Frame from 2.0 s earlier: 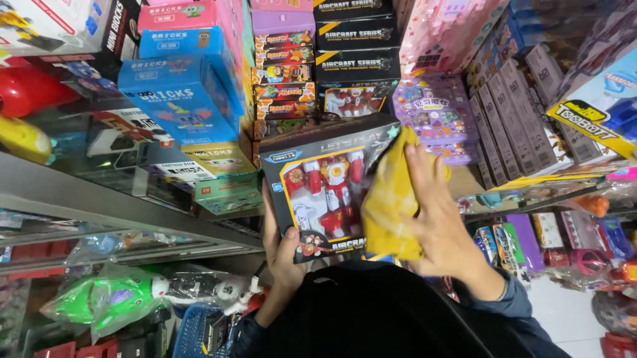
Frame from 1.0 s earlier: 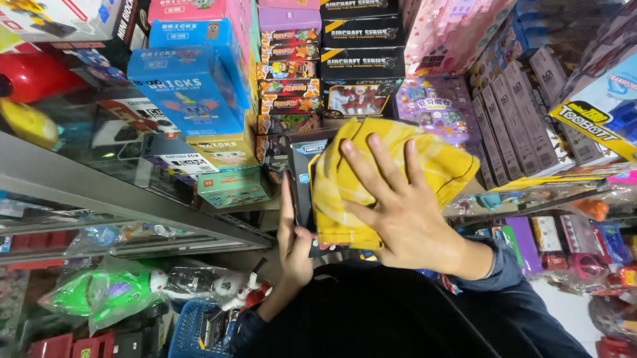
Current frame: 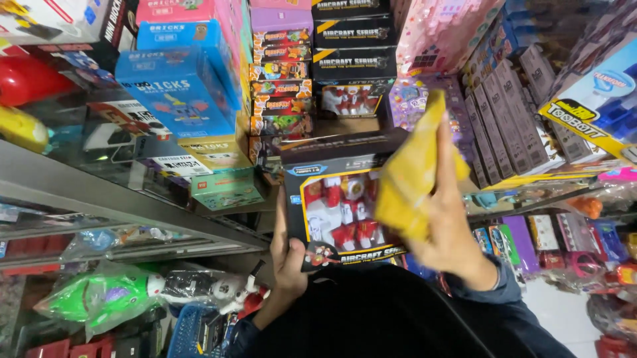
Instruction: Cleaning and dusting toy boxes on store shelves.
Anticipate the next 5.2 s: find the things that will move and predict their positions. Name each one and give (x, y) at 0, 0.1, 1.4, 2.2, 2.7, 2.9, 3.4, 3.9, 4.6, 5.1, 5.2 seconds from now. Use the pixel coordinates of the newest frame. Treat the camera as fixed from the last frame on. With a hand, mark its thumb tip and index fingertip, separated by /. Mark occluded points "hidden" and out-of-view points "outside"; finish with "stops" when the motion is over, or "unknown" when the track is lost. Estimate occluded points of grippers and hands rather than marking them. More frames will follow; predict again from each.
black Aircraft Series robot box: (343, 201) (325, 193) (387, 190) (378, 125) (365, 117) (366, 116) (367, 112) (355, 98) stops
yellow cloth: (418, 174) (401, 191) (464, 191) (425, 152) (420, 145) (450, 139) (419, 138) (408, 129) (411, 139) (329, 203) (306, 208)
left hand: (293, 238)/(281, 190) (291, 242)/(279, 187) (338, 219)/(324, 175) (358, 151)/(332, 120) (351, 142)/(321, 121) (351, 145)/(320, 125) (369, 156)/(326, 132) (367, 153)/(327, 124) (350, 151)/(332, 125) (276, 224)/(271, 194) (260, 239)/(254, 209)
right hand: (399, 216)/(399, 163) (382, 241)/(374, 207) (450, 213)/(454, 184) (413, 155)/(418, 145) (414, 145)/(421, 139) (449, 131)/(456, 120) (415, 123)/(419, 120) (402, 114)/(408, 112) (410, 131)/(415, 128) (327, 210)/(327, 203) (307, 219)/(305, 211)

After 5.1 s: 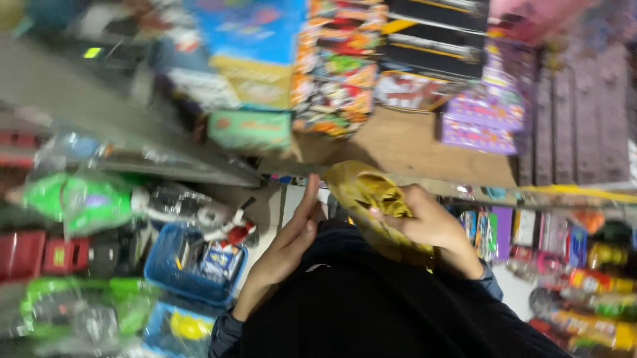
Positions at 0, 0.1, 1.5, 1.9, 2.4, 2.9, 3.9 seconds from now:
yellow cloth: (376, 207) (348, 206) (165, 259) (182, 273) (156, 260) (245, 258) (454, 256)
black Aircraft Series robot box: (190, 253) (190, 253) (190, 253) (166, 298) (134, 299) (196, 314) (330, 255)
left hand: (315, 224)/(314, 180) (292, 237)/(290, 193) (131, 321)/(131, 319) (156, 315)/(143, 313) (123, 340)/(87, 332) outside (274, 324)/(226, 215)
right hand: (372, 216)/(372, 205) (347, 220)/(345, 207) (164, 262)/(162, 255) (169, 271)/(177, 266) (142, 259)/(144, 254) (248, 265)/(244, 245) (407, 233)/(401, 211)

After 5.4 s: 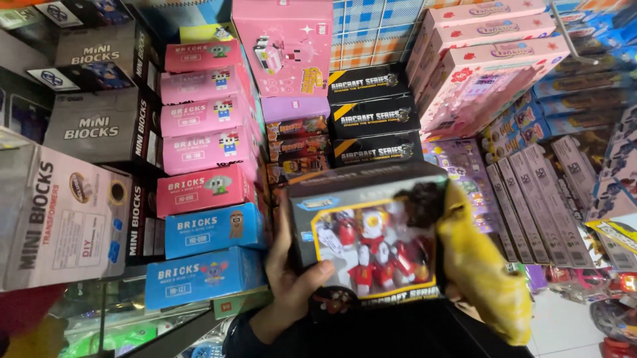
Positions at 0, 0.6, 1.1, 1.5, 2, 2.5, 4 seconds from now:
yellow cloth: (483, 264) (471, 224) (475, 235) (487, 211) (472, 227) (467, 230) (481, 250)
black Aircraft Series robot box: (368, 239) (362, 229) (367, 233) (379, 238) (365, 226) (362, 223) (373, 251)
left hand: (326, 265)/(284, 194) (323, 249)/(290, 183) (330, 245)/(297, 174) (340, 247)/(307, 177) (332, 241)/(296, 173) (327, 238)/(286, 173) (333, 277)/(299, 205)
right hand: (449, 203)/(428, 173) (414, 208)/(408, 169) (409, 180)/(406, 159) (416, 178)/(414, 156) (419, 165)/(417, 141) (427, 165)/(427, 140) (454, 232)/(459, 203)

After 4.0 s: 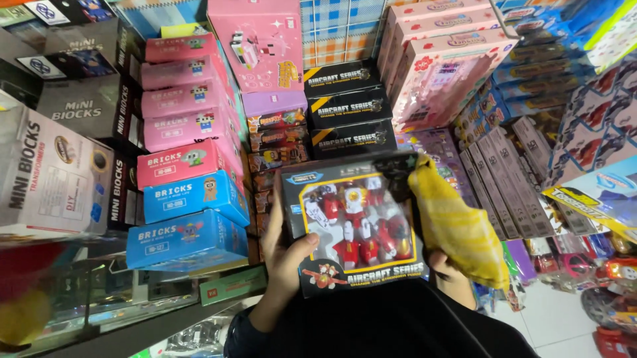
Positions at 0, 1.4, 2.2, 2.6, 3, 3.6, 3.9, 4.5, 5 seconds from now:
yellow cloth: (458, 227) (473, 304) (477, 313) outside (518, 341) hidden hidden hidden hidden
black Aircraft Series robot box: (353, 227) (363, 288) (374, 353) outside outside outside (365, 341) (365, 282) (374, 245)
left hand: (311, 238)/(279, 177) (334, 340)/(297, 261) outside/(302, 346) outside outside outside/(304, 354) outside/(294, 323) (329, 342)/(293, 267) (337, 302)/(306, 235)
right hand: (432, 212)/(435, 185) (449, 281)/(454, 250) (460, 328)/(464, 295) (461, 347)/(465, 313) outside/(476, 335) unknown

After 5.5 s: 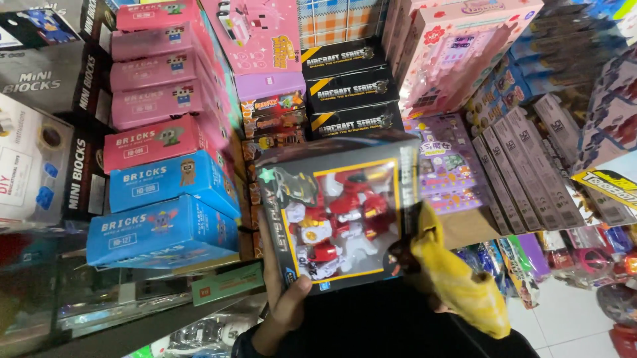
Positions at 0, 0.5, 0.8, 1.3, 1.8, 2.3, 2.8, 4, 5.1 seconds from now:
yellow cloth: hidden hidden hidden hidden hidden hidden hidden (527, 231) (500, 240)
black Aircraft Series robot box: (340, 214) (371, 219) (343, 199) (342, 193) (355, 209) (358, 218) (327, 211) (375, 220) (370, 279)
left hand: (307, 277)/(265, 209) (321, 274)/(291, 202) (307, 261)/(271, 196) (291, 252)/(263, 183) (293, 268)/(270, 191) (298, 276)/(275, 202) (287, 282)/(262, 207) (355, 347)/(302, 258) (323, 312)/(283, 217)

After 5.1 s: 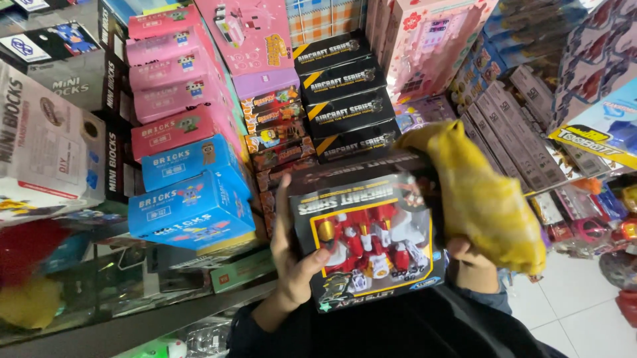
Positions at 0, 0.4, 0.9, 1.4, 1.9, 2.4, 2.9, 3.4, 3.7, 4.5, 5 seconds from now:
yellow cloth: (483, 197) (470, 235) (489, 187) (469, 212) (481, 189) (479, 172) (469, 184) (459, 130) (472, 108) (472, 125) (469, 130)
black Aircraft Series robot box: (366, 237) (347, 218) (374, 224) (352, 191) (361, 182) (363, 168) (345, 150) (356, 132) (353, 110) (364, 125) (358, 119)
left hand: (323, 250)/(282, 178) (312, 240)/(267, 172) (329, 231)/(291, 163) (321, 200)/(274, 139) (318, 182)/(276, 119) (320, 159)/(276, 106) (314, 136)/(267, 92) (312, 133)/(273, 91) (309, 159)/(262, 140) (332, 161)/(309, 118) (320, 151)/(288, 109)
right hand: (470, 215)/(479, 185) (467, 225)/(476, 199) (477, 212)/(486, 184) (471, 193)/(480, 165) (467, 180)/(477, 153) (463, 164)/(474, 137) (455, 156)/(468, 130) (450, 120)/(467, 90) (445, 131)/(464, 101) (443, 154)/(473, 110) (438, 160)/(487, 119)

